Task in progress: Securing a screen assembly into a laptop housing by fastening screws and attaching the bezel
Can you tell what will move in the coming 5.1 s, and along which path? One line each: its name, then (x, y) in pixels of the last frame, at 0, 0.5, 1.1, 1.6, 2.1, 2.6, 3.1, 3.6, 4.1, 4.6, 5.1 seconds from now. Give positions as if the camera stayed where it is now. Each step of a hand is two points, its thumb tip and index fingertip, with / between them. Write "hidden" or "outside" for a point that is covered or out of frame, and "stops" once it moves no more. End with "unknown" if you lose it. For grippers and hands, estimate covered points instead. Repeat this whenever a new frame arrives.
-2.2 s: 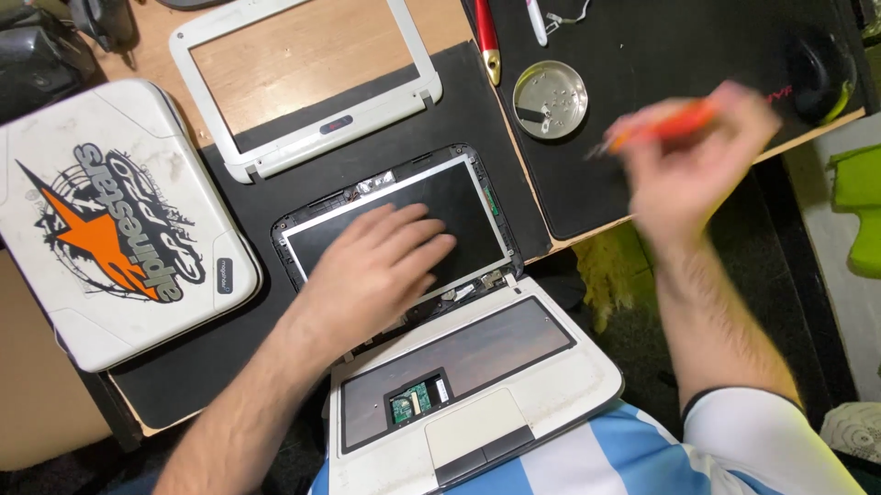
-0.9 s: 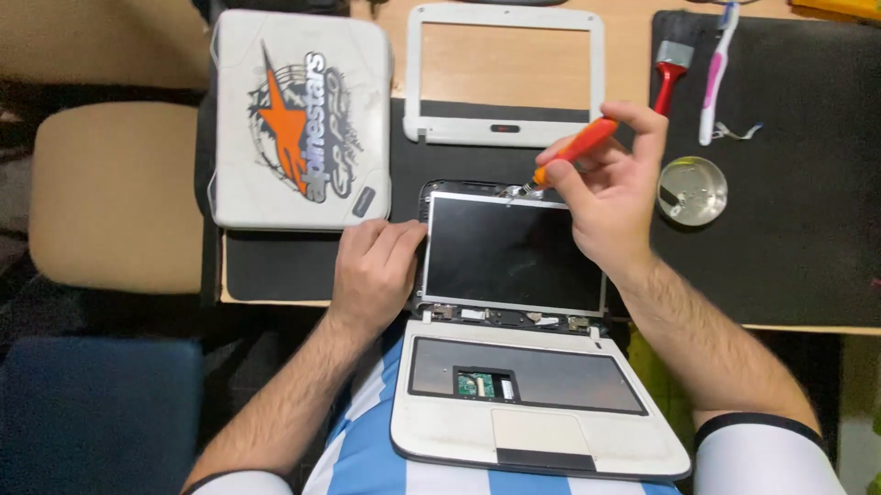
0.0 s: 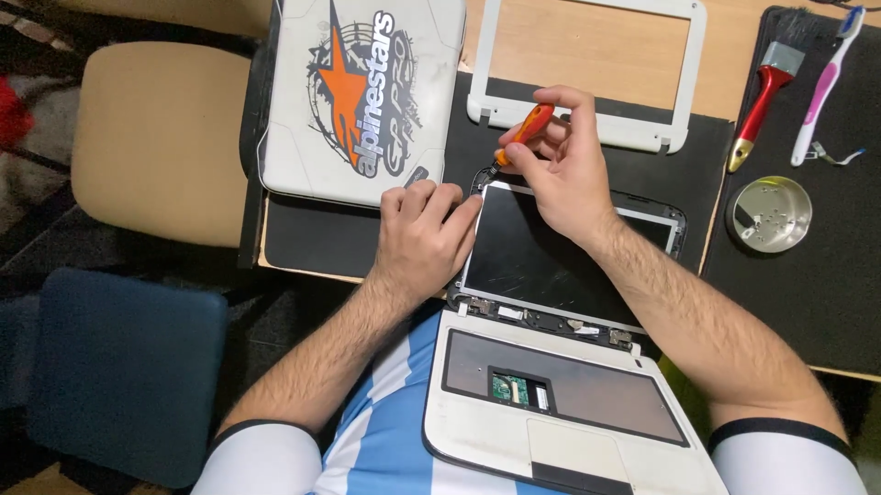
red and orange screwdriver: (523, 135) (522, 135) (523, 135) (525, 136) (526, 134) (526, 135) (526, 136) (531, 134) (525, 144) (482, 172) (472, 175)
right hand: (513, 148)/(536, 104) (513, 147)/(537, 104) (513, 148)/(538, 104) (513, 144)/(540, 105) (509, 144)/(541, 105) (511, 145)/(540, 104) (510, 146)/(539, 105) (517, 144)/(550, 103) (511, 155)/(539, 117) (470, 185)/(471, 166) (468, 177)/(462, 164)

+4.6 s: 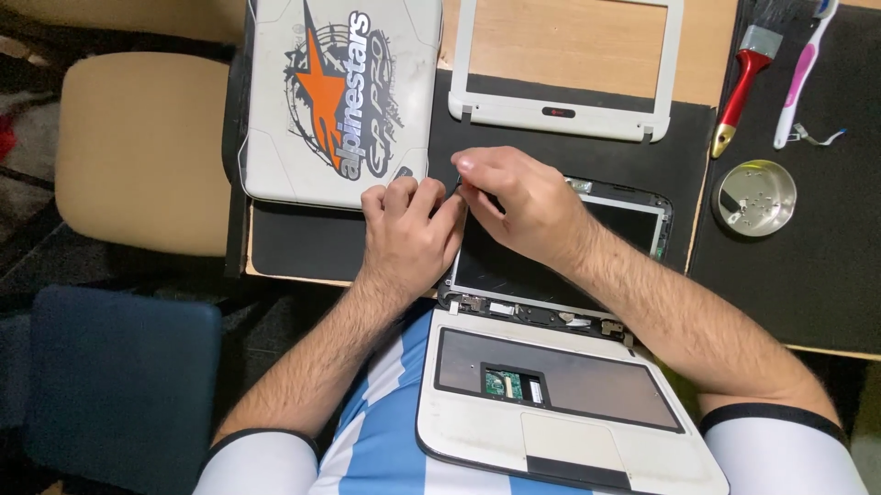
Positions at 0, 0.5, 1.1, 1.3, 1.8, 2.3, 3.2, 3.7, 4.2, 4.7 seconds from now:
red and orange screwdriver: (465, 170) (453, 173) (452, 157) (456, 158) (461, 161) (466, 169) (612, 148) (730, 240) (764, 240) (764, 240)
white screen bezel: (566, 54) (566, 54) (566, 54) (566, 54) (566, 54) (566, 54) (566, 54) (565, 56) (579, 132) (580, 228)
left hand: (457, 209)/(458, 199) (460, 211)/(458, 202) (457, 209)/(459, 199) (457, 209)/(459, 197) (458, 209)/(457, 203) (456, 207)/(459, 201) (462, 209)/(467, 194) (511, 139)/(531, 101) (510, 226)/(534, 199) (457, 276)/(453, 236)
right hand: (454, 183)/(453, 165) (452, 175)/(445, 164) (459, 165)/(450, 141) (466, 165)/(464, 142) (464, 168)/(468, 148) (463, 174)/(464, 155) (552, 164)/(575, 99) (690, 246)/(714, 221) (702, 261)/(714, 213) (651, 309)/(673, 262)

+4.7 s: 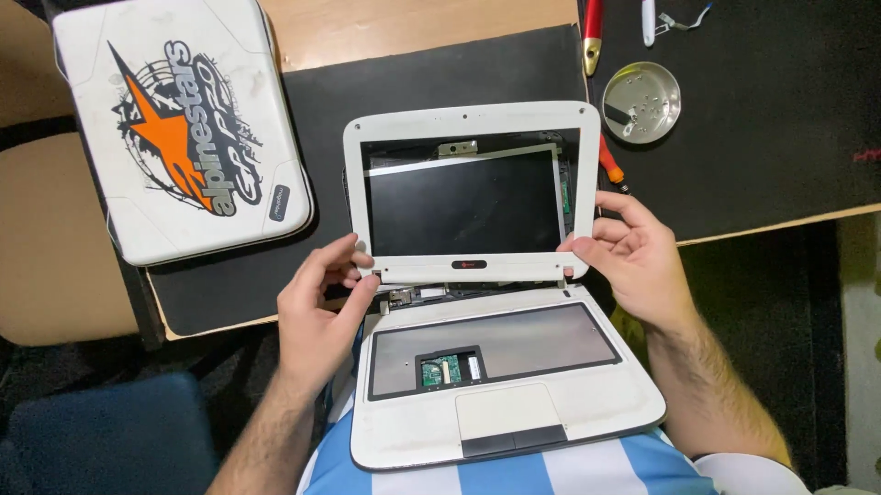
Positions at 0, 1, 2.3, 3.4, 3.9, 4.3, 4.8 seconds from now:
white screen bezel: (471, 193) (457, 222) (470, 173) (463, 147) stops
open white laptop: (479, 297) (473, 302) (472, 272) (463, 248) stops
left hand: (372, 278)/(355, 239) (375, 311)/(348, 249) (355, 259)/(355, 223) (422, 238)/(299, 135) (352, 221)/(352, 178) (340, 187)/(340, 141) (334, 153)/(328, 102)
right hand: (573, 247)/(583, 194) (572, 253)/(577, 206) (585, 244)/(598, 166) (501, 236)/(581, 84) (578, 207)/(582, 144) (586, 157)/(578, 123) (589, 117)/(590, 73)

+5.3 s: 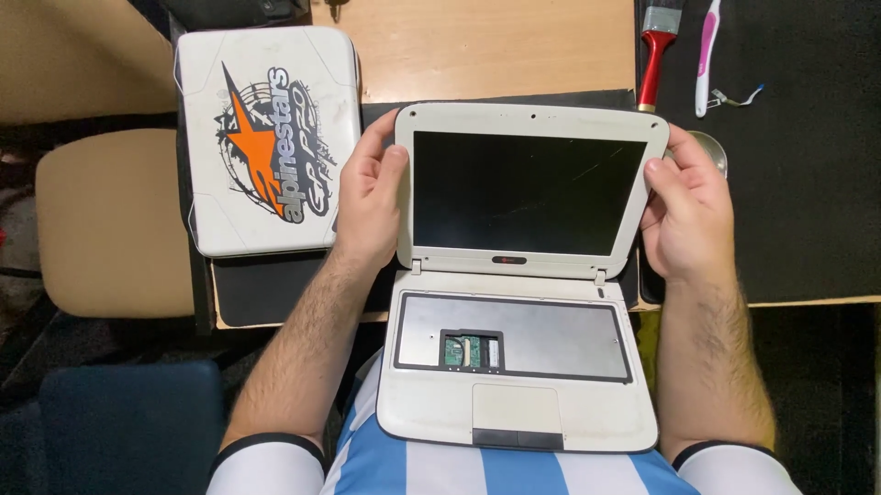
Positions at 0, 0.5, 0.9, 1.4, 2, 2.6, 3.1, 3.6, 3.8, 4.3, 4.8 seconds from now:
white screen bezel: (523, 191) (527, 192) (526, 195) (535, 248) (537, 248) (538, 242) (532, 215) (528, 191) (529, 189) (526, 188) (508, 245)
open white laptop: (509, 276) (511, 277) (511, 279) (515, 289) (514, 291) (516, 292) (509, 282) (511, 276) (512, 277) (510, 275) (508, 331)
left hand: (399, 146)/(399, 111) (411, 117)/(422, 102) (425, 116)/(439, 112) (430, 213)/(425, 201) (504, 207)/(493, 197) (513, 203)/(499, 176) (395, 198)/(390, 233) (387, 180)/(394, 140) (398, 115)/(422, 92) (402, 221)/(397, 178) (402, 290)/(393, 243)
right hand: (651, 163)/(648, 126) (665, 137)/(650, 116) (661, 139)/(652, 123) (695, 221)/(680, 209) (628, 202)/(635, 202) (566, 202)/(598, 194) (691, 202)/(672, 173) (633, 230)/(665, 176) (633, 231)/(666, 177) (626, 241)/(671, 183) (619, 287)/(639, 231)

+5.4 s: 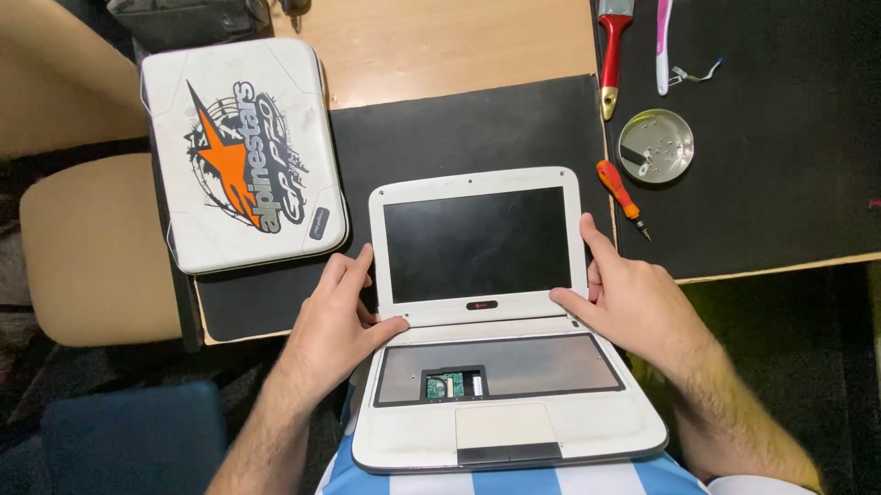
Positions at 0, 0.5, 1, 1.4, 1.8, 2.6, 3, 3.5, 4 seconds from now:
red and orange screwdriver: (621, 195) (621, 195) (621, 195) (627, 195) (725, 196) (736, 117) (669, 157) (634, 156) (638, 156)
left hand: (400, 326)/(366, 248) (443, 328)/(450, 198) (473, 309)/(469, 193) (554, 271)/(561, 193) (564, 262)/(568, 191) (557, 250)/(566, 191) (547, 226)/(548, 193) (543, 219)/(545, 196) (541, 217)/(544, 191)
right hand: (561, 298)/(586, 223) (520, 318)/(485, 215) (552, 243)/(565, 213) (621, 231)/(626, 216) (665, 226)/(690, 193) (698, 128)/(728, 115) (633, 170)/(690, 141) (608, 167)/(656, 141) (608, 167)/(655, 142)

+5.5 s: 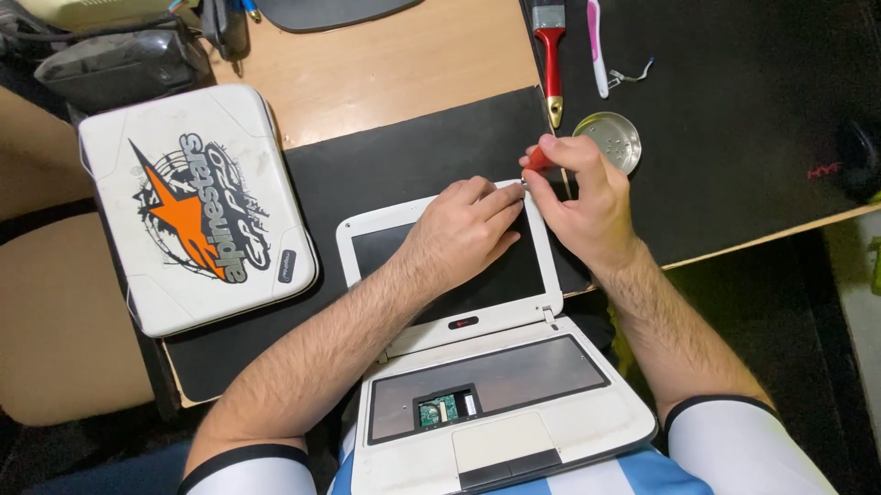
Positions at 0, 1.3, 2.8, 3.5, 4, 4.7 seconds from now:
right hand: (523, 167)/(538, 143) (524, 168)/(539, 148) (521, 168)/(547, 147) (531, 170)/(550, 150) (525, 171)/(547, 153) (526, 169)/(558, 160)

